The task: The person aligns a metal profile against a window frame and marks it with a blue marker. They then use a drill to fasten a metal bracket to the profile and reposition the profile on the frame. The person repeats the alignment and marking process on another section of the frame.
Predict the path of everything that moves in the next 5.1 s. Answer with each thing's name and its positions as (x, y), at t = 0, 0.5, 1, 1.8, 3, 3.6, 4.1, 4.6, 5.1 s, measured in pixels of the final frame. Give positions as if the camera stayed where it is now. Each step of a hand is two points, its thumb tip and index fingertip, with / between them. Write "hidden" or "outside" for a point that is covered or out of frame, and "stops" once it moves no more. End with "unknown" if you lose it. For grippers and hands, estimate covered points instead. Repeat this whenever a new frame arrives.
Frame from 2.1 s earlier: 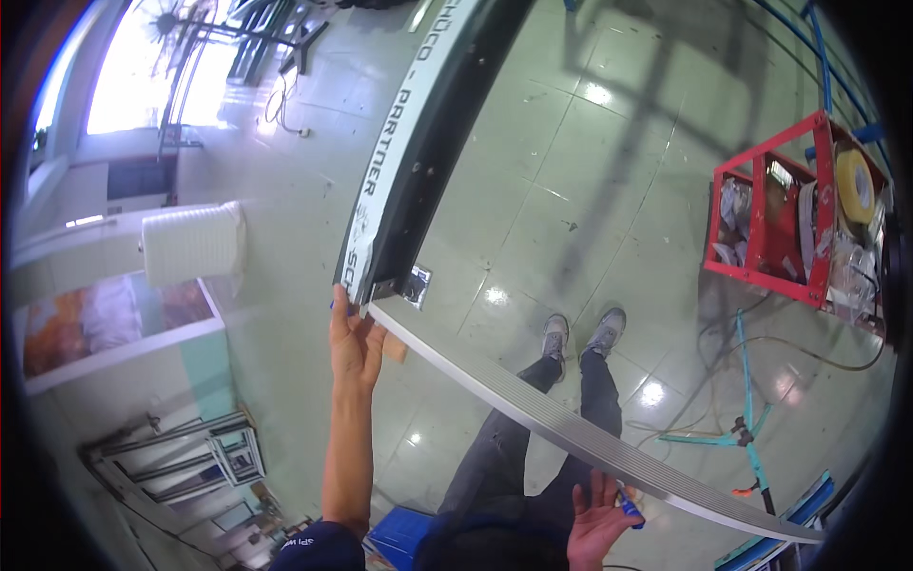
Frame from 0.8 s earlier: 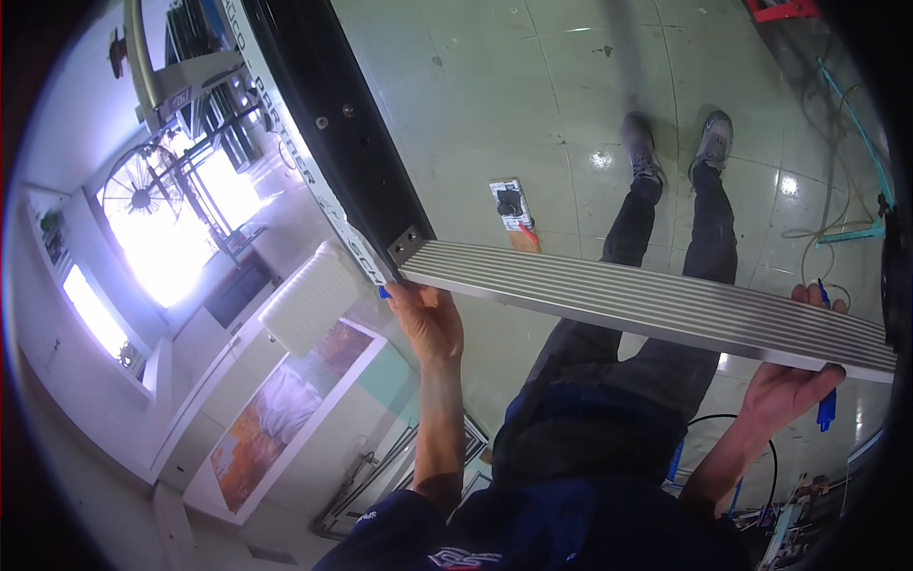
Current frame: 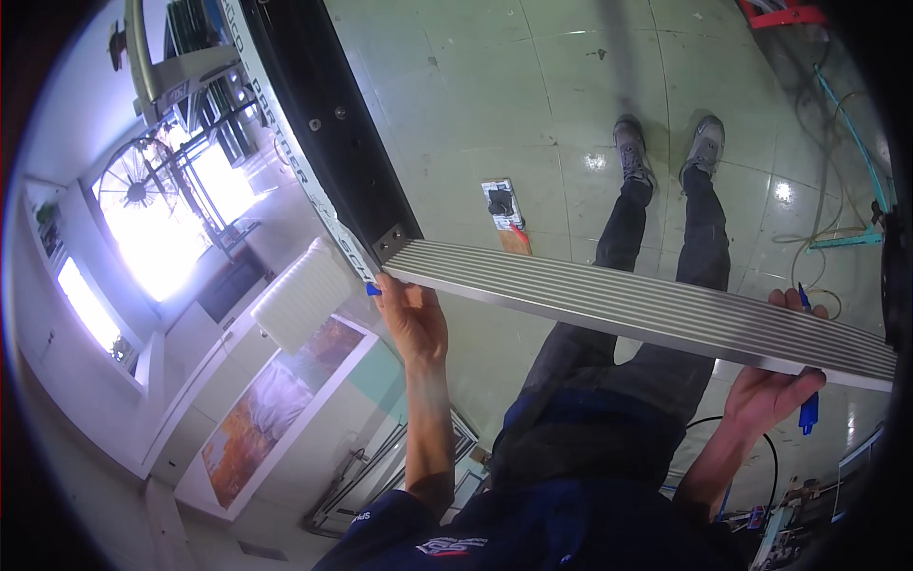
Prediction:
ribbed silver aluminium profile: (635, 307) (621, 298) (627, 289) (507, 296) (495, 270) stops
blue marker pen: (809, 395) (815, 403) (824, 395) (679, 371) (694, 384) (693, 379) (696, 383) (698, 382) (687, 382)
blue marker cap: (372, 290) (387, 286) (384, 287) (386, 292) (403, 271) stops
left hand: (372, 283)/(385, 257) (394, 286)/(394, 259) (402, 272)/(390, 251) (396, 274)/(389, 275) (409, 250)/(410, 259) (403, 258)/(411, 266) (414, 254)/(412, 267) stops
right hand: (822, 390)/(813, 305) (832, 385)/(824, 308) (834, 372)/(821, 300) (662, 335)/(664, 342) (671, 326)/(688, 347) (667, 321)/(686, 343) (673, 321)/(689, 343) (673, 325)/(693, 342) (663, 331)/(683, 342)

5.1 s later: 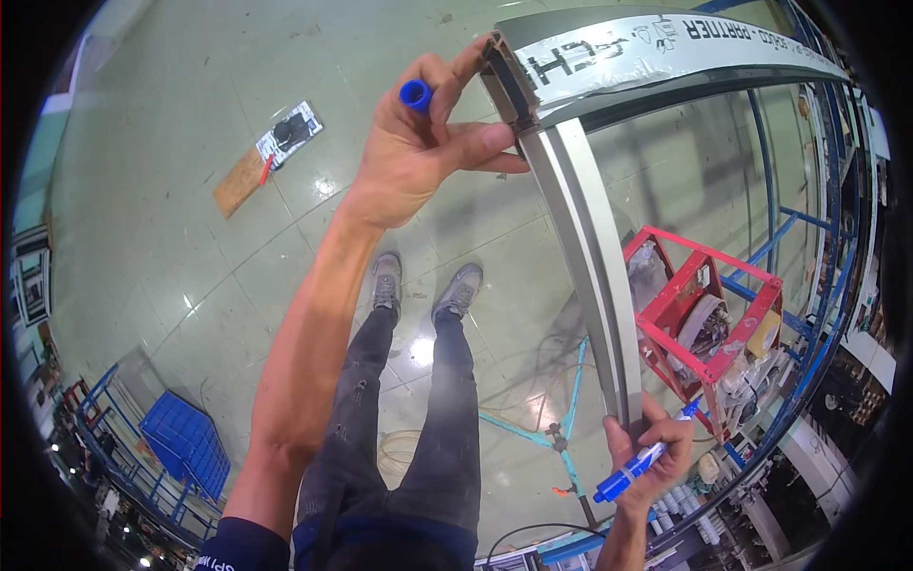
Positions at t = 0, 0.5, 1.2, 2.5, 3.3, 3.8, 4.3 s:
ribbed silver aluminium profile: (602, 285) (607, 305) (614, 331) (601, 379) (595, 382) (593, 381) (594, 368)
blue marker pen: (645, 458) (644, 456) (646, 448) (638, 432) (636, 425) (638, 430) (641, 422)
blue marker cap: (415, 96) (417, 92) (430, 87) hidden hidden hidden (489, 120)
left hand: (503, 131)/(441, 113) (515, 126)/(441, 110) (495, 104)/(466, 67) (519, 58)/(517, 87) (529, 66)/(528, 99) (525, 66)/(529, 99) (527, 62)/(528, 87)
right hand: (604, 424)/(648, 434) (600, 427)/(644, 435) (608, 428)/(649, 434) (626, 440)/(645, 431) (627, 428)/(641, 429) (630, 431)/(644, 431) (630, 436)/(648, 419)

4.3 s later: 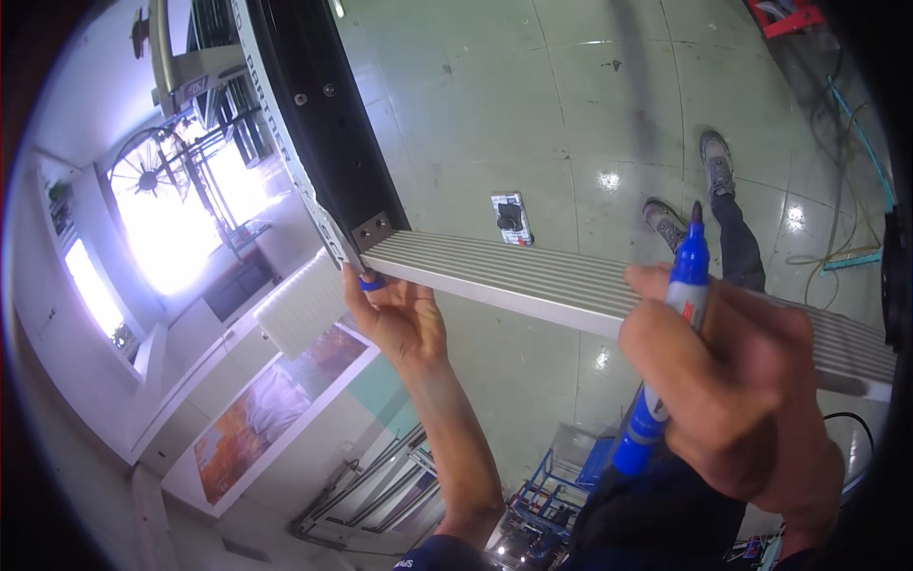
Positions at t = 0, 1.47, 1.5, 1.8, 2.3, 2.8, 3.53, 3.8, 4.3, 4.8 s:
ribbed silver aluminium profile: (585, 291) (568, 274) (572, 275) (600, 276) (601, 258) (582, 254) (588, 252) (584, 248) (586, 243) (570, 278)
blue marker pen: (673, 335) (674, 355) (674, 357) (673, 358) (657, 380) (654, 392) (651, 387) (648, 373) (652, 366) (652, 345)
blue marker cap: (372, 284) (361, 276) (362, 276) (368, 277) (363, 270) (359, 271) (360, 267) (359, 266) (359, 262) (355, 276)
left hand: (345, 268)/(363, 252) (351, 251)/(367, 247) (350, 254)/(365, 246) (358, 250)/(373, 250) (356, 240)/(368, 263) (351, 243)/(363, 269) (350, 241)/(362, 265) (350, 241)/(363, 262) (350, 237)/(365, 258) (345, 251)/(372, 250)
right hand: (671, 364)/(660, 333) (651, 336)/(670, 319) (652, 337)/(669, 325) (655, 347)/(674, 348) (671, 391)/(682, 357) (680, 393)/(686, 376) (663, 379)/(679, 374) (666, 355)/(686, 349) (660, 348)/(684, 336) (664, 362)/(657, 342)

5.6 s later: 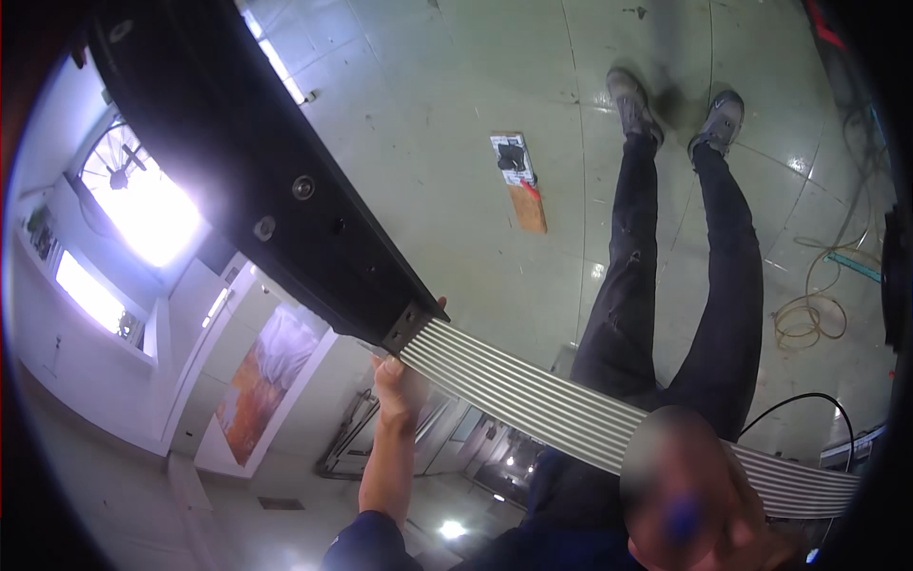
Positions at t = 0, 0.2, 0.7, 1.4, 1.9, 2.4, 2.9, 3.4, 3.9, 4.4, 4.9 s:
ribbed silver aluminium profile: (585, 424) (577, 422) (545, 415) (561, 426) (560, 425) (560, 425) (558, 417) (558, 421) (555, 422) (557, 420) (562, 421)
blue marker pen: (682, 517) (694, 473) (675, 467) (667, 471) (666, 466) (666, 467) (663, 448) (662, 462) (663, 476) (662, 470) (666, 464)
left hand: (395, 357)/(408, 295) (391, 370)/(414, 307) (386, 389)/(421, 309) (366, 394)/(415, 307) (375, 387)/(418, 312) (382, 383)/(417, 313) (384, 391)/(422, 312) (374, 387)/(421, 319) (394, 382)/(376, 282) (397, 373)/(366, 280) (399, 370)/(352, 284)
right hand: (670, 496)/(678, 505) (673, 466)/(677, 473) (636, 500)/(654, 475) (633, 487)/(646, 482) (633, 478)/(649, 479) (632, 479)/(648, 477) (625, 470)/(626, 399) (621, 489)/(642, 430) (627, 492)/(645, 486) (626, 490)/(643, 484) (632, 479)/(649, 472)

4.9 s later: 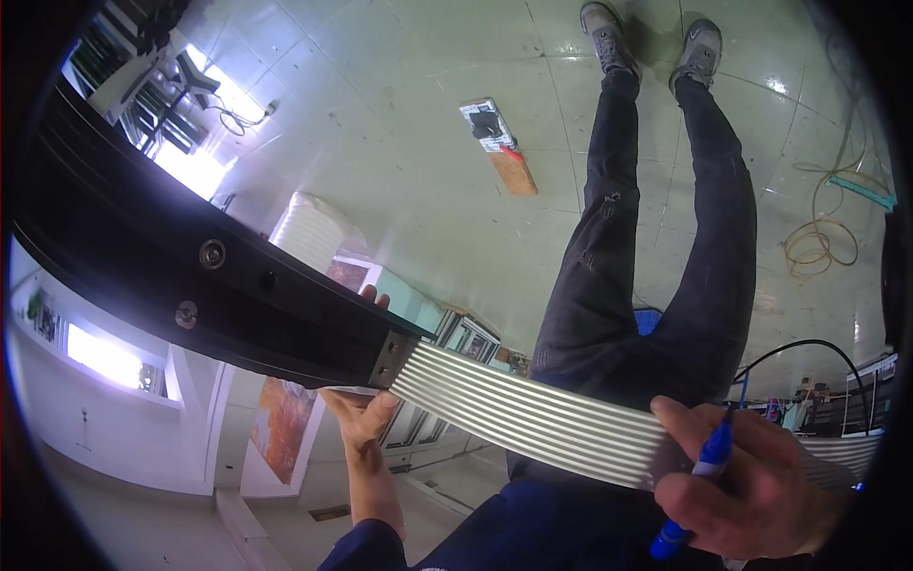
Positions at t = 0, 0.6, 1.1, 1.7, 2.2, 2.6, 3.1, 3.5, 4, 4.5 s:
ribbed silver aluminium profile: (585, 437) (578, 430) (576, 433) (577, 435) (578, 435) (579, 435) (571, 431) (557, 424) (568, 426) (612, 428)
blue marker pen: (703, 477) (700, 468) (699, 468) (695, 469) (693, 473) (693, 471) (696, 469) (694, 462) (700, 458) (680, 483)
left hand: (398, 391)/(332, 302) (402, 391)/(340, 301) (403, 399)/(341, 298) (404, 389)/(339, 299) (397, 388)/(342, 296) (402, 390)/(338, 298) (406, 401)/(351, 306) (417, 398)/(341, 306) (409, 388)/(381, 330) (386, 381)/(347, 317)
right hand: (666, 492)/(685, 491) (659, 492)/(675, 474) (658, 494)/(680, 475) (657, 493)/(679, 475) (652, 500)/(678, 478) (650, 497)/(677, 469) (654, 502)/(671, 463) (677, 486)/(658, 453) (652, 488)/(676, 450) (674, 449)/(693, 456)

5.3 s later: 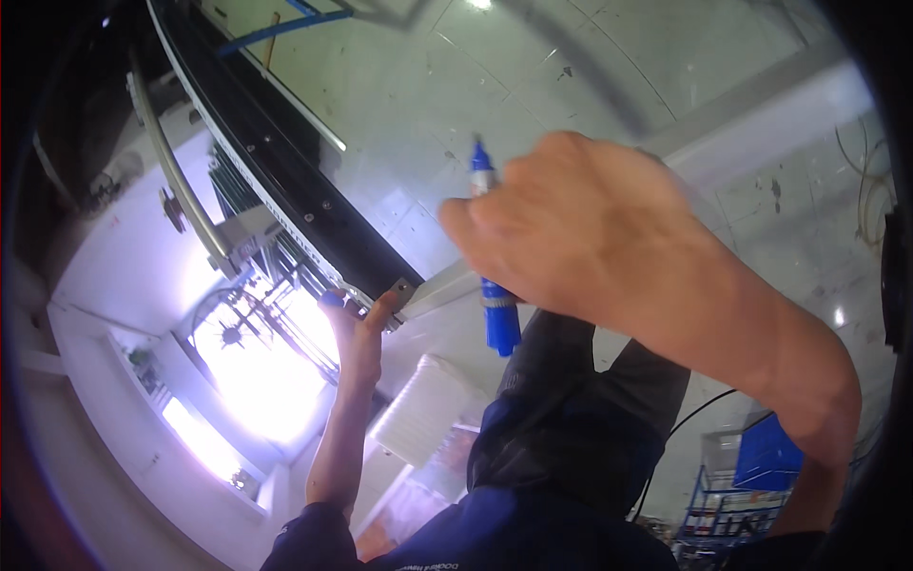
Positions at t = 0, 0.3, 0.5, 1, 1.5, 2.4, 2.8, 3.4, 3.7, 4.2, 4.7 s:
ribbed silver aluminium profile: (692, 150) (506, 113) (448, 95) (429, 93) (445, 128) (442, 129) (440, 131) (450, 143) (460, 152) (479, 163) (521, 166)
blue marker pen: (494, 264) (517, 389) (539, 393) (402, 360) (410, 372) (403, 398) (408, 383) (411, 392) (416, 391) (411, 398) (401, 389)
left hand: (384, 298)/(343, 286) (383, 290)/(349, 280) (388, 294)/(371, 271) (383, 296)/(391, 290) (380, 291)/(382, 283) (381, 287)/(389, 290) (372, 288)/(377, 291) (378, 297)/(377, 289) (372, 296)/(364, 283) (372, 291)/(360, 287) (378, 293)/(348, 287)
right hand: (509, 229)/(521, 234) (509, 393)/(525, 393) (511, 381)/(533, 357) (396, 367)/(407, 334) (390, 383)/(404, 340) (384, 403)/(398, 359) (393, 394)/(405, 354) (393, 405)/(407, 359) (402, 409)/(407, 364) (391, 417)/(405, 370) (395, 397)/(393, 378)

